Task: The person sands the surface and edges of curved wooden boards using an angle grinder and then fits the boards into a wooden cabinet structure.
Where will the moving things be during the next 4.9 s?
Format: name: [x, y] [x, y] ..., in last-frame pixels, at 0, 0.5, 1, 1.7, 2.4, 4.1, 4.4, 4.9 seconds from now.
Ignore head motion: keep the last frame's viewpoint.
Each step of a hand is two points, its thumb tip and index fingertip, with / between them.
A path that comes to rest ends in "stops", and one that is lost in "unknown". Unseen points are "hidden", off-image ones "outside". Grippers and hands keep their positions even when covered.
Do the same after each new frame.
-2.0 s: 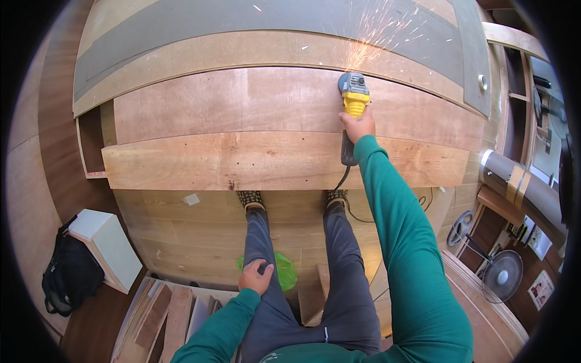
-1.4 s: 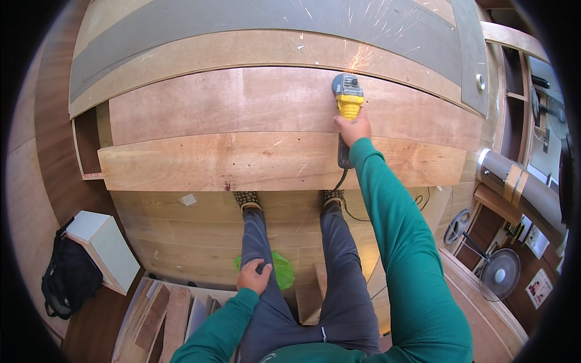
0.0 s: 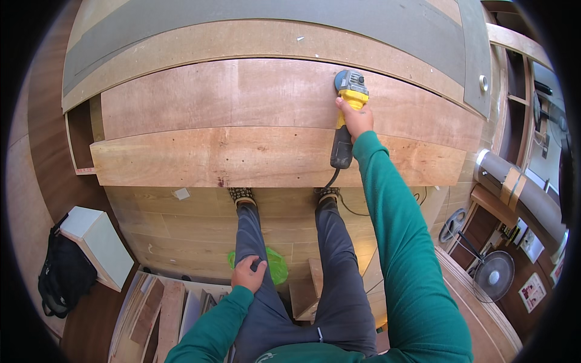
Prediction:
yellow angle grinder: [352, 101] [354, 106] [352, 100] [365, 111] [361, 99] [350, 98] [376, 117] [361, 171]
right hand: [337, 100]/[347, 100] [340, 105]/[348, 104] [337, 101]/[346, 102] [353, 109]/[359, 108] [347, 100]/[355, 97] [337, 99]/[347, 98] [365, 115]/[369, 112] [346, 177]/[350, 172]

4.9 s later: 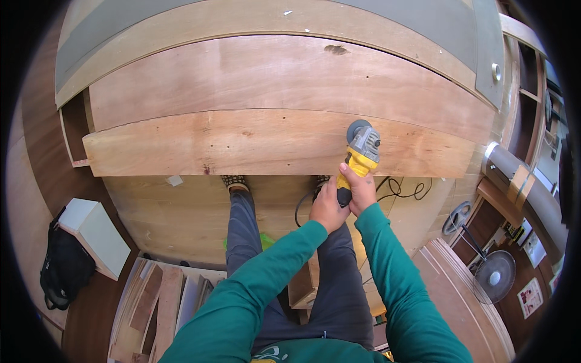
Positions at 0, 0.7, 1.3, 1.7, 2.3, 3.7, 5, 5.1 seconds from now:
yellow angle grinder: [360, 160] [350, 136] [343, 133] [333, 135] [335, 133] [347, 129] [206, 66] [206, 64]
left hand: [349, 205]/[333, 175] [346, 181]/[326, 149] [342, 178]/[320, 147] [340, 179]/[316, 148] [337, 177]/[316, 146] [344, 176]/[325, 148] [232, 101]/[213, 95] [233, 101]/[215, 93]
right hand: [342, 166]/[347, 160] [332, 146]/[337, 140] [325, 143]/[333, 136] [319, 144]/[328, 138] [318, 141]/[325, 136] [327, 140]/[334, 132] [196, 74]/[216, 80] [194, 72]/[213, 78]

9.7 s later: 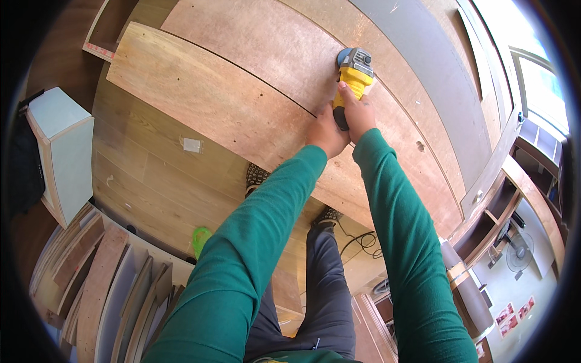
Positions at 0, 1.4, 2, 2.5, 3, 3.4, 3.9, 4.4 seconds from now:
yellow angle grinder: [353, 81] [348, 97] [351, 86] [357, 84] [362, 99] [358, 147] [339, 142] [343, 113]
left hand: [353, 127]/[334, 106] [345, 145]/[328, 122] [347, 133]/[330, 110] [351, 129]/[334, 108] [356, 147]/[338, 122] [346, 201]/[328, 166] [335, 196]/[314, 160] [252, 200]/[247, 185]
right hand: [341, 83]/[345, 94] [337, 101]/[335, 106] [340, 89]/[339, 96] [345, 85]/[344, 96] [352, 101]/[349, 106] [343, 144]/[354, 142] [320, 151]/[337, 145] [326, 114]/[341, 113]

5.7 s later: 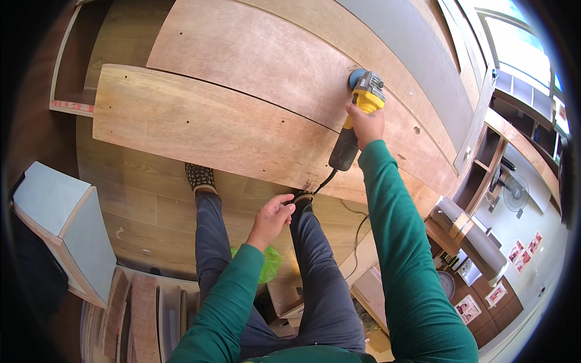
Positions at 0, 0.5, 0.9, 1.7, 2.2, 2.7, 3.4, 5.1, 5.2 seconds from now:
yellow angle grinder: [364, 104] [365, 103] [365, 112] [363, 99] [362, 97] [364, 97] [364, 98] [340, 107] [341, 103]
left hand: [292, 205]/[293, 198] [294, 205]/[295, 197] [341, 192]/[325, 162] [363, 142]/[344, 125] [364, 142]/[345, 127] [365, 140]/[346, 125] [365, 142]/[346, 127] [347, 154]/[327, 133] [349, 151]/[328, 129]
right hand: [349, 106]/[362, 105] [349, 105]/[360, 103] [348, 116]/[361, 111] [349, 103]/[359, 100] [347, 102]/[360, 103] [349, 100]/[362, 102] [350, 104]/[362, 103] [341, 108]/[333, 112] [342, 105]/[334, 110]

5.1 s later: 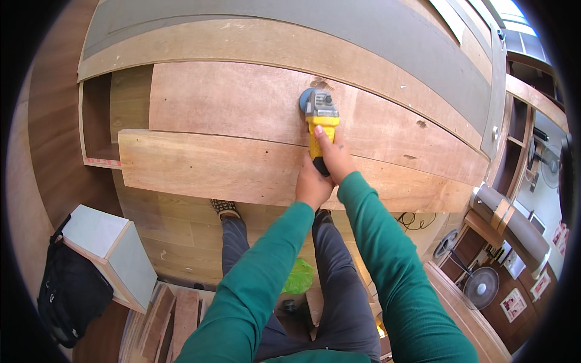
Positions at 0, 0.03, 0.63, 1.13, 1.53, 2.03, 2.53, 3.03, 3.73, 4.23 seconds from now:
yellow angle grinder: [321, 124] [322, 120] [327, 112] [330, 162] [305, 160] [283, 137] [274, 115] [280, 112] [273, 114] [269, 115]
left hand: [338, 169]/[316, 152] [339, 166]/[316, 148] [344, 161]/[320, 144] [340, 206]/[317, 184] [327, 202]/[297, 179] [305, 183]/[274, 157] [296, 162]/[277, 153] [297, 160]/[279, 150] [295, 160]/[278, 151] [292, 161]/[275, 153]
right hand: [318, 127]/[318, 130] [319, 123]/[320, 127] [323, 118]/[324, 123] [312, 167]/[322, 160] [288, 179]/[303, 159] [269, 155]/[279, 141] [262, 132]/[277, 124] [265, 128]/[280, 120] [263, 130]/[279, 120] [255, 131]/[276, 121]

